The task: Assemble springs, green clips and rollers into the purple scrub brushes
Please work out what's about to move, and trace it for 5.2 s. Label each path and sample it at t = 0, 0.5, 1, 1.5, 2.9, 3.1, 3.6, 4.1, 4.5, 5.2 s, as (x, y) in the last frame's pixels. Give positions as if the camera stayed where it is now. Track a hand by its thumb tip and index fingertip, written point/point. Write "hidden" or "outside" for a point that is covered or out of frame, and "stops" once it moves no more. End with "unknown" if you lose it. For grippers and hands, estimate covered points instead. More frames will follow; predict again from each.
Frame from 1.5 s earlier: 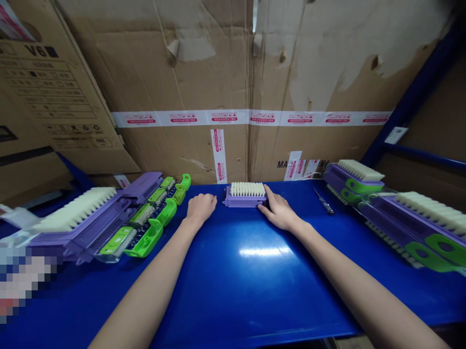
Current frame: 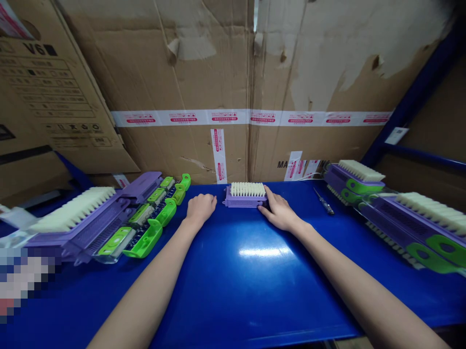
purple scrub brush: (245, 195) (245, 195) (245, 195) (245, 195) (245, 195) (245, 195) (245, 195) (250, 187) (249, 185) (245, 187)
curved green clip: (145, 240) (145, 240) (145, 240) (145, 240) (170, 235) (202, 230) (246, 206) (253, 202) (248, 202) (258, 202)
left hand: (214, 197)/(210, 203) (214, 197)/(210, 203) (215, 198)/(211, 203) (212, 190)/(206, 196) (158, 237)/(161, 242) (192, 231)/(193, 237) (239, 208)/(240, 209) (245, 203)/(245, 204) (236, 196)/(235, 191) (238, 197)/(233, 188)
right hand: (260, 206)/(264, 186) (260, 206)/(264, 186) (260, 206)/(265, 186) (261, 206)/(265, 186) (261, 207)/(264, 185) (259, 206)/(264, 185) (260, 203)/(266, 183) (263, 197)/(261, 191) (257, 204)/(260, 196) (266, 193)/(269, 183)

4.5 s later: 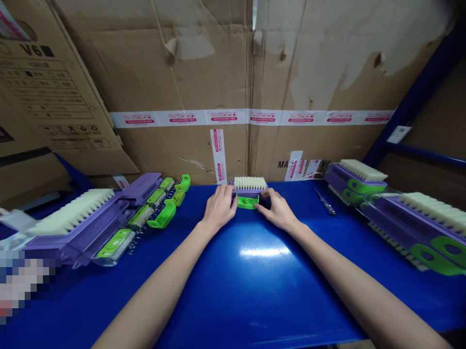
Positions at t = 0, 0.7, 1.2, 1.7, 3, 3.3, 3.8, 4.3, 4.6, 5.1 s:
purple scrub brush: (249, 186) (245, 188) (238, 191) (242, 196) (243, 197) (242, 199) (235, 198) stops
curved green clip: (248, 203) (258, 203) (266, 200) (267, 200) (268, 201) (263, 205) (257, 199) stops
left hand: (236, 197)/(235, 192) (238, 198)/(232, 189) (234, 202)/(223, 183) (235, 207)/(228, 189) (232, 210)/(232, 186) (245, 212)/(249, 187) (243, 206)/(248, 188) (243, 208)/(250, 189) stops
right hand: (257, 205)/(260, 197) (266, 194)/(269, 184) (272, 187)/(277, 184) (270, 187)/(277, 183) (260, 213)/(262, 179) (259, 211)/(253, 181) (254, 210)/(258, 180) (255, 207)/(261, 179) stops

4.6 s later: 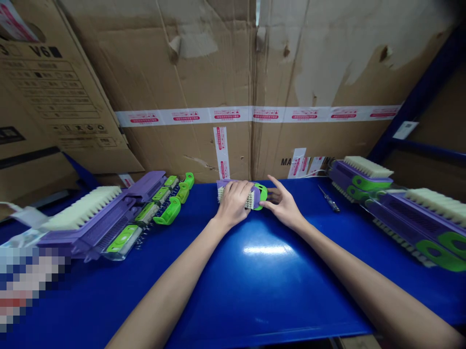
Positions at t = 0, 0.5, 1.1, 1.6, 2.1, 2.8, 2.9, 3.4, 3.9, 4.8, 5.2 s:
purple scrub brush: (240, 195) (241, 195) (243, 194) (247, 193) (251, 192) (249, 189) (248, 188) (247, 190) (242, 189) stops
curved green clip: (261, 195) (260, 196) (260, 192) (263, 196) (265, 200) (234, 192) (232, 196) (239, 205) (236, 202) (232, 198) (230, 197)
left hand: (248, 204)/(254, 185) (249, 205)/(257, 186) (253, 205)/(250, 181) (255, 204)/(249, 178) (246, 203)/(237, 183) (275, 224)/(276, 203) (271, 218)/(271, 196) (249, 204)/(238, 188) (238, 201)/(236, 182) (237, 196)/(234, 183) (230, 183)/(225, 184)
right hand: (259, 202)/(267, 175) (261, 201)/(267, 177) (261, 197)/(267, 177) (264, 192)/(271, 178) (270, 188)/(274, 181) (275, 186)/(274, 179) (280, 184)/(278, 179) (273, 189)/(273, 180) (271, 190)/(272, 181) (269, 193)/(268, 183) (269, 193)/(268, 182)

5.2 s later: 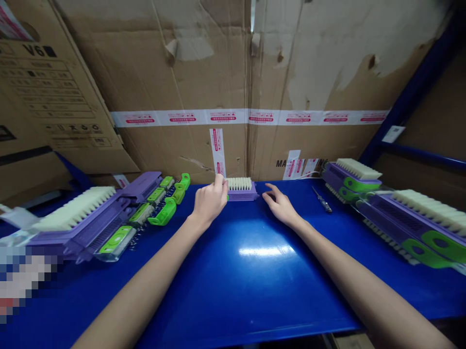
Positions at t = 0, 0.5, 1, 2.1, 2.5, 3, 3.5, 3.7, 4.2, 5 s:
flat green plate: (116, 239) (118, 236) (121, 233) (120, 231) (132, 212) (137, 209) (125, 210) (128, 214) (129, 214) (105, 214)
left hand: (225, 184)/(221, 184) (154, 195)/(146, 208) (133, 227)/(123, 233) (126, 230)/(114, 240) (134, 213)/(125, 218) (144, 210)/(133, 197) (134, 220)/(139, 214) (146, 228)/(137, 226) (140, 227)/(139, 229) (119, 204)/(121, 208)

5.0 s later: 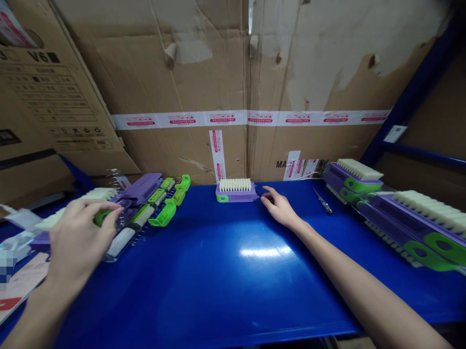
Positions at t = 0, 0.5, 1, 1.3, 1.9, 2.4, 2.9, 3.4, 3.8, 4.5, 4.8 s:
flat green plate: (104, 216) (191, 206) (242, 199) (242, 201) (243, 203) (242, 202) (241, 202) (237, 201) (237, 202) hidden hidden
metal coil spring: (114, 183) (194, 171) (251, 204) (252, 206) (254, 201) (255, 194) (258, 189) (249, 194) (249, 197) (275, 198) (275, 195)
left hand: (118, 206)/(120, 210) (195, 194)/(198, 196) (249, 200)/(251, 201) (247, 199)/(252, 199) (246, 200)/(245, 193) (246, 206)/(243, 196) (248, 207)/(244, 198) (235, 199)/(235, 192) (236, 194)/(236, 197) (252, 197)/(249, 202) (252, 200)/(250, 201)
right hand: (263, 197)/(261, 187) (262, 197)/(260, 185) (261, 198)/(257, 186) (256, 207)/(249, 186) (258, 204)/(257, 183) (260, 202)/(259, 182) (268, 197)/(268, 180) (267, 203)/(261, 184) (263, 199)/(261, 180) (252, 202)/(250, 194) (254, 198)/(255, 195)

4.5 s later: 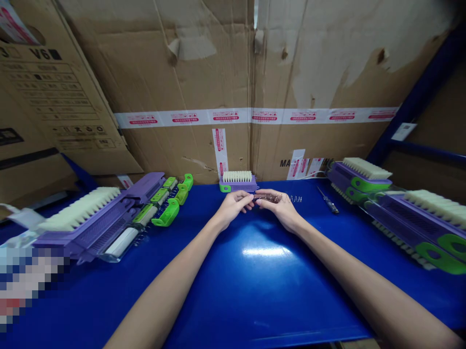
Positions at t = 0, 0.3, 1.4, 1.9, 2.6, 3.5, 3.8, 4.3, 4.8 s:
flat green plate: hidden hidden hidden (240, 200) (239, 197) (250, 201) stops
metal coil spring: (280, 198) (281, 195) (284, 197) (286, 196) (282, 199) (277, 202) (275, 204) (270, 208) (267, 212)
left hand: (257, 197)/(254, 201) (257, 199)/(254, 201) (257, 197)/(256, 202) (245, 205)/(242, 203) (236, 196)/(241, 195) (249, 203)/(252, 193) (254, 203)/(251, 192) (254, 205)/(253, 193) (254, 207)/(254, 196)
right hand: (257, 202)/(255, 193) (260, 197)/(260, 195) (255, 200)/(256, 195) (259, 197)/(260, 194) (257, 202)/(258, 199) (253, 206)/(253, 201) (254, 205)/(255, 201) (255, 208)/(252, 203) (254, 209)/(251, 205)

